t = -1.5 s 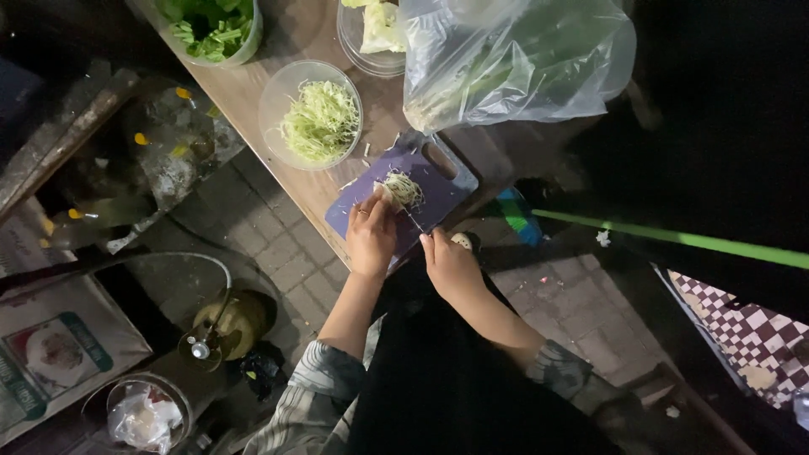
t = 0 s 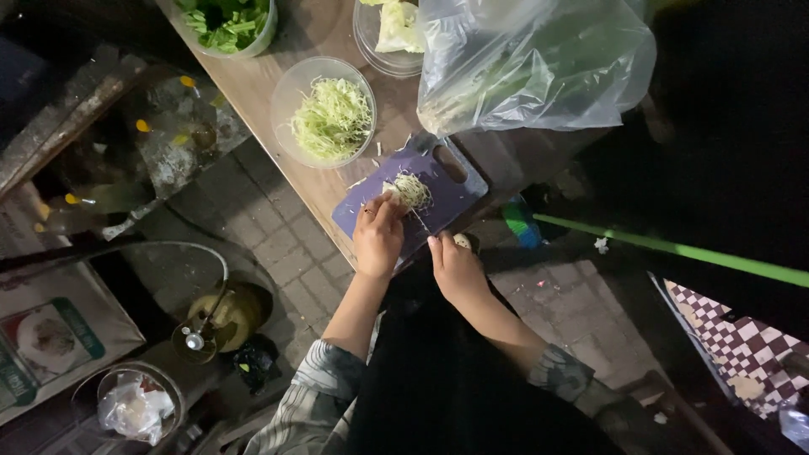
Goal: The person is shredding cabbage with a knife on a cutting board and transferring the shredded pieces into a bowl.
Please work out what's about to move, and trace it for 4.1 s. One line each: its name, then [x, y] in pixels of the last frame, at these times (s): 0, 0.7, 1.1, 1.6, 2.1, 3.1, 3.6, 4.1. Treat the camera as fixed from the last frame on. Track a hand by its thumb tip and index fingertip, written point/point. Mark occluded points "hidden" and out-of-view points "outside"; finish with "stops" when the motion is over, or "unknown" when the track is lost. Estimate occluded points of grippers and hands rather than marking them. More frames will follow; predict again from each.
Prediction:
kitchen knife: [418, 220] [415, 217] [410, 210] [408, 207] [414, 216] [413, 215] [406, 209] [411, 213]
right hand: [431, 240]/[438, 240] [427, 237]/[435, 239] [419, 225]/[427, 234] [423, 234]/[435, 240] [426, 239]/[435, 242] [423, 237]/[433, 243] [415, 222]/[423, 232] [419, 231]/[430, 240]

